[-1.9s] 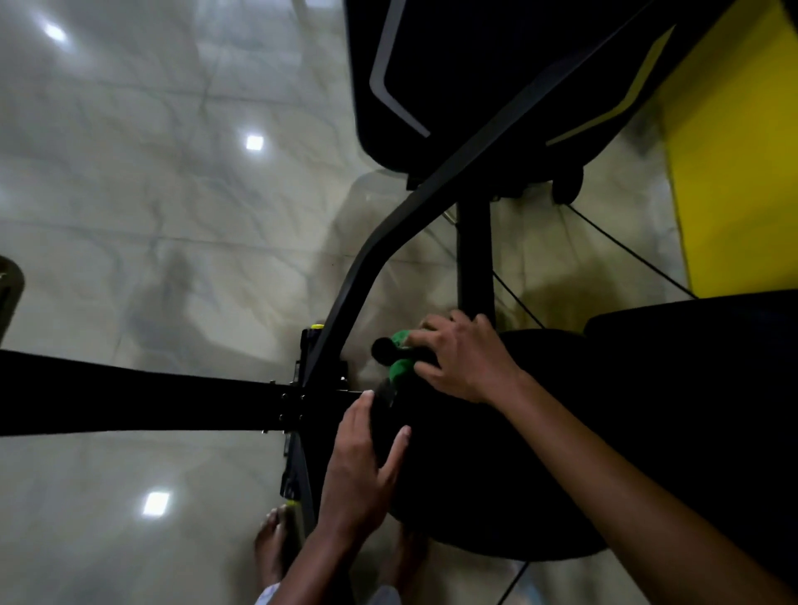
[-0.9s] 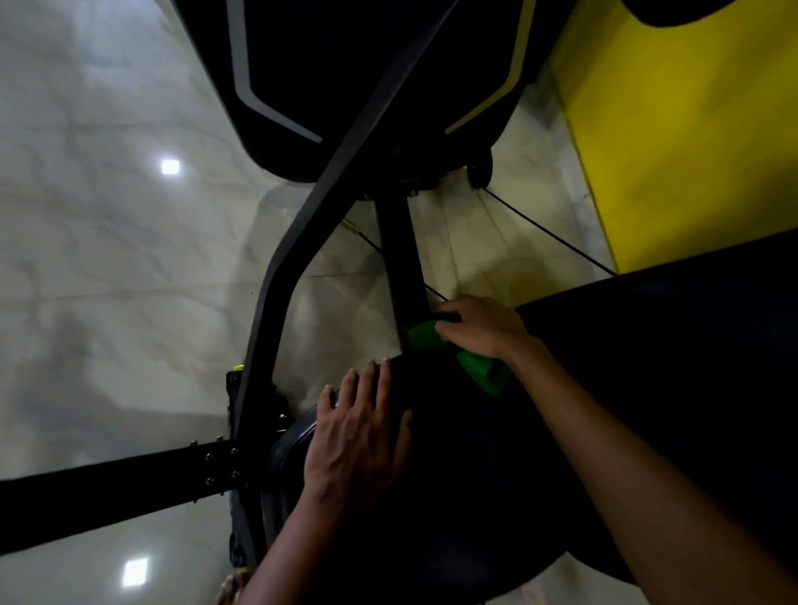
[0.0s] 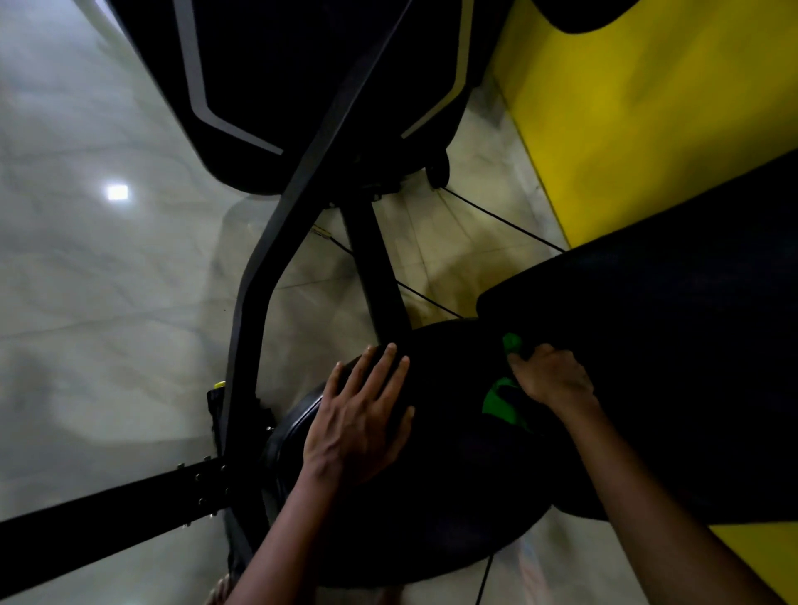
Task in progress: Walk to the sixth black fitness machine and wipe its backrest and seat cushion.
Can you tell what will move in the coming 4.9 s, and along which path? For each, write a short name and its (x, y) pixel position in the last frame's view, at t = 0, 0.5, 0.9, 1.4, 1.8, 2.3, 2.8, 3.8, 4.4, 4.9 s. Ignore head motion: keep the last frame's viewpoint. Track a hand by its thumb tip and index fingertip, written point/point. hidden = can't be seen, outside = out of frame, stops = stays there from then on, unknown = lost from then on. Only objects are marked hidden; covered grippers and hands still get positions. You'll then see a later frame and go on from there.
green and black cleaning cloth: (505, 384) (534, 502) hidden hidden hidden hidden hidden hidden hidden hidden
left hand: (407, 408)/(399, 362) (355, 472)/(387, 375) unknown
right hand: (512, 355)/(541, 357) (571, 453)/(619, 414) unknown

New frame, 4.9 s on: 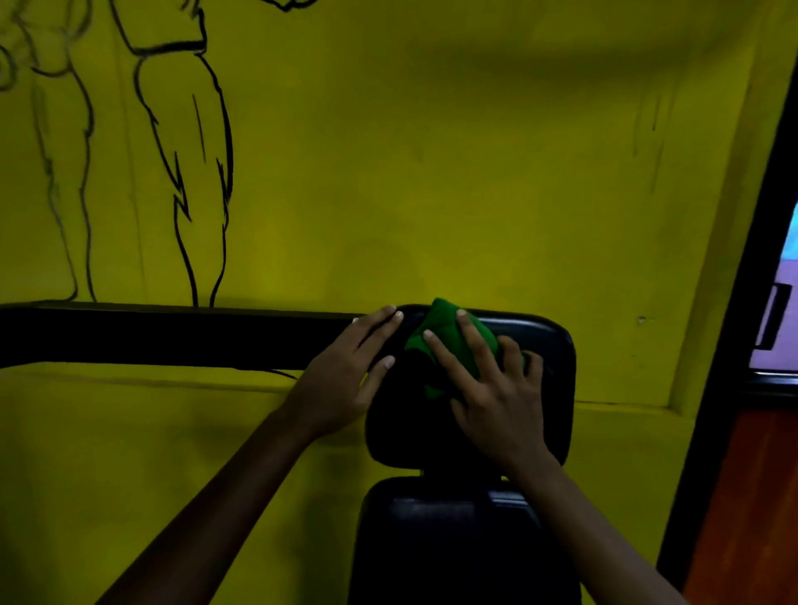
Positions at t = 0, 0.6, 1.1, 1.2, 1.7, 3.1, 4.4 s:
green and black cleaning cloth: (449, 339) (481, 342) (521, 349) (514, 357) (528, 393) (412, 420) (392, 301)
left hand: (394, 355)/(401, 307) (411, 348)/(409, 299) (409, 354)/(404, 305) (411, 357)/(404, 307) (413, 377)/(400, 326) (361, 419)/(371, 370) (418, 506)/(378, 449)
right hand: (456, 377)/(434, 327) (484, 378)/(466, 328) (525, 384)/(515, 326) (522, 394)/(509, 338) (527, 432)/(516, 377) (426, 439)/(404, 404) (400, 316)/(389, 284)

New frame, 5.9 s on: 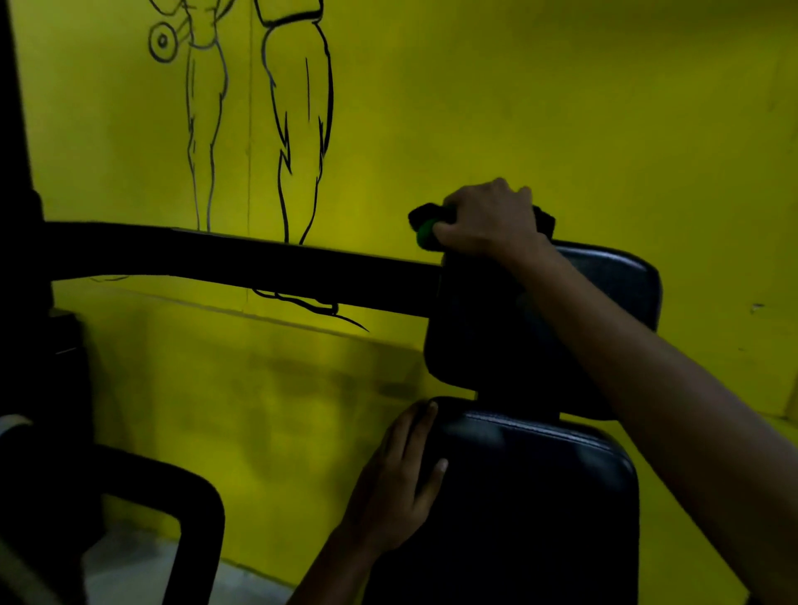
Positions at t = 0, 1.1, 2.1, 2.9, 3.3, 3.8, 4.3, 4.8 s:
green and black cleaning cloth: (431, 227) (666, 329) (544, 473) (463, 457) (432, 539) (488, 520) (572, 585) (599, 525)
left hand: (446, 453)/(434, 398) (508, 400)/(498, 340) (464, 438)/(473, 393) (417, 436)/(435, 397) (415, 431)/(431, 393) (433, 431)/(446, 392) (459, 448)/(461, 403) (467, 451)/(467, 403)
right hand: (442, 224)/(456, 212) (667, 325)/(679, 304) (539, 506)/(539, 456) (454, 506)/(451, 454) (427, 568)/(405, 537) (482, 562)/(472, 512) outside/(547, 564) (589, 551)/(599, 492)

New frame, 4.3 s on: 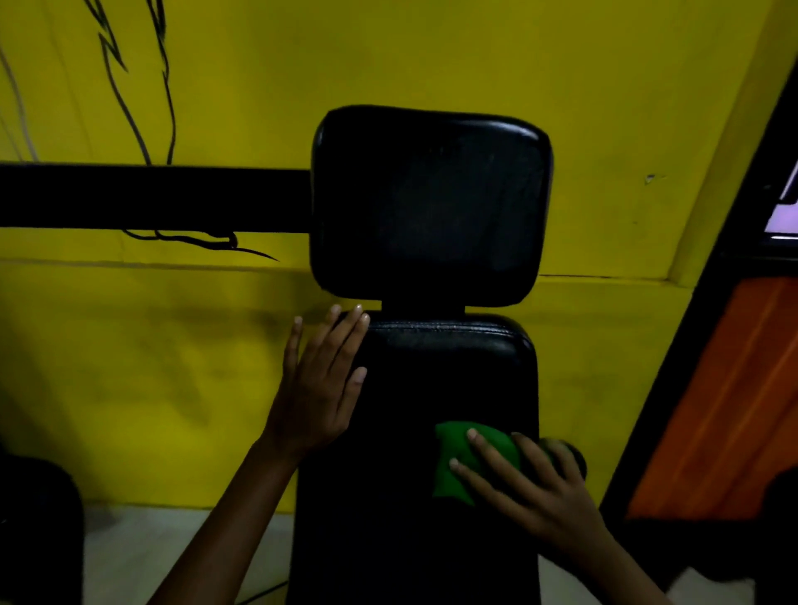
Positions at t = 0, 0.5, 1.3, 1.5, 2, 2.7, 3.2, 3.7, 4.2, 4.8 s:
green and black cleaning cloth: (480, 459) (498, 404) (501, 392) (492, 428) (487, 488) (435, 525) (394, 541) (363, 528) (340, 584) outside
left hand: (362, 361)/(360, 315) (372, 362)/(367, 314) (373, 359)/(367, 315) (372, 358)/(366, 316) (366, 422)/(363, 370) (332, 461)/(340, 412) (321, 460)/(335, 415) (322, 464)/(336, 421) (324, 475)/(335, 424) (322, 516)/(331, 464)
right hand: (472, 487)/(457, 447) (491, 429)/(497, 374) (484, 419)/(489, 370) (473, 457)/(468, 420) (465, 517)/(449, 485) (424, 560)/(401, 527) (381, 570)/(358, 537) (351, 563)/(328, 531) outside/(302, 589) outside

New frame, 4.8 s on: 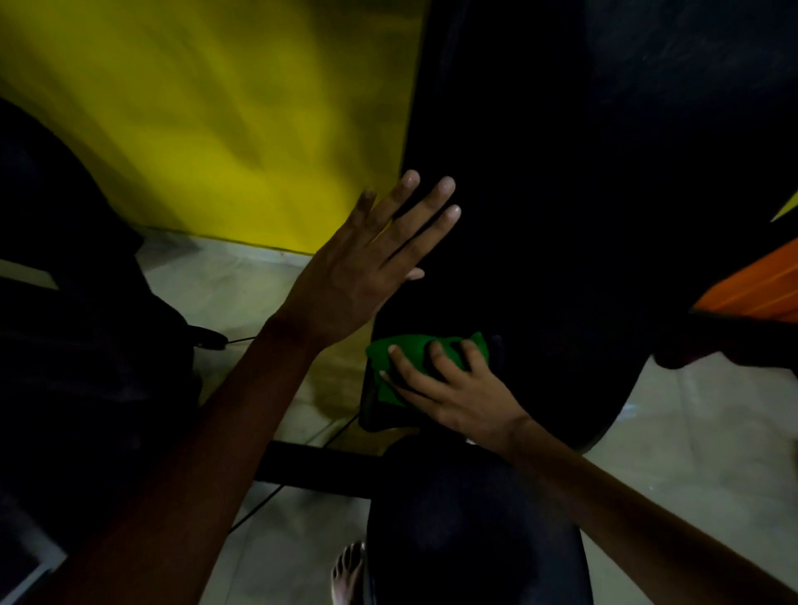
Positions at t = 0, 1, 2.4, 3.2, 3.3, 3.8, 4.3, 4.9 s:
green and black cleaning cloth: (421, 362) (435, 399) (554, 351) (548, 401) (558, 400) (537, 431) (625, 387) outside
left hand: (422, 259)/(443, 196) (421, 297)/(440, 245) (457, 322)/(472, 268) (485, 339)/(516, 295) (487, 337)/(517, 294) (486, 356)/(517, 320) (525, 335)/(563, 287) outside
right hand: (419, 383)/(386, 363) (426, 430)/(411, 415) (522, 371)/(525, 334) (548, 415)/(522, 398) (548, 416)/(522, 397) (550, 444)/(526, 424) (607, 394)/(592, 364) outside

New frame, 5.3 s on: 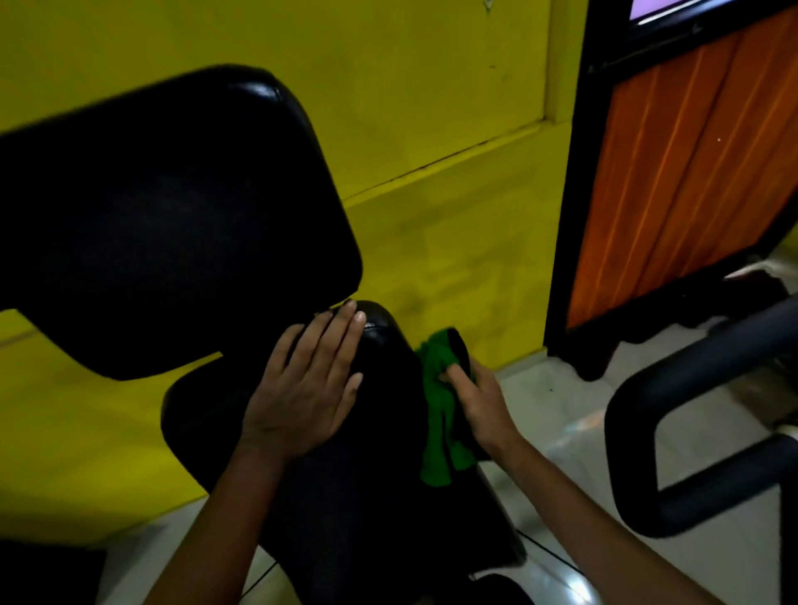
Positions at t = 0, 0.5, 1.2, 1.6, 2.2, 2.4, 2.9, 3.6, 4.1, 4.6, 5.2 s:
green and black cleaning cloth: (443, 405) (448, 417) (436, 395) (452, 422) (467, 449) (476, 469) (469, 443) (498, 501) (530, 547) (536, 555) (374, 439)
left hand: (355, 366)/(349, 308) (359, 368)/(352, 311) (363, 367)/(352, 311) (365, 369)/(354, 316) (365, 371)/(358, 320) (358, 366)/(352, 317) (385, 398)/(358, 360) (422, 488)/(409, 453) (439, 525)/(425, 494) (436, 548)/(428, 512) (307, 505)/(266, 468)
right hand: (434, 365)/(428, 362) (441, 369)/(436, 384) (438, 365)/(434, 367) (448, 382)/(445, 388) (469, 426)/(466, 427) (474, 430)/(470, 433) (465, 412)/(459, 411) (499, 475)/(499, 480) (516, 498)/(512, 507) (524, 508)/(522, 519) (365, 476)/(371, 406)

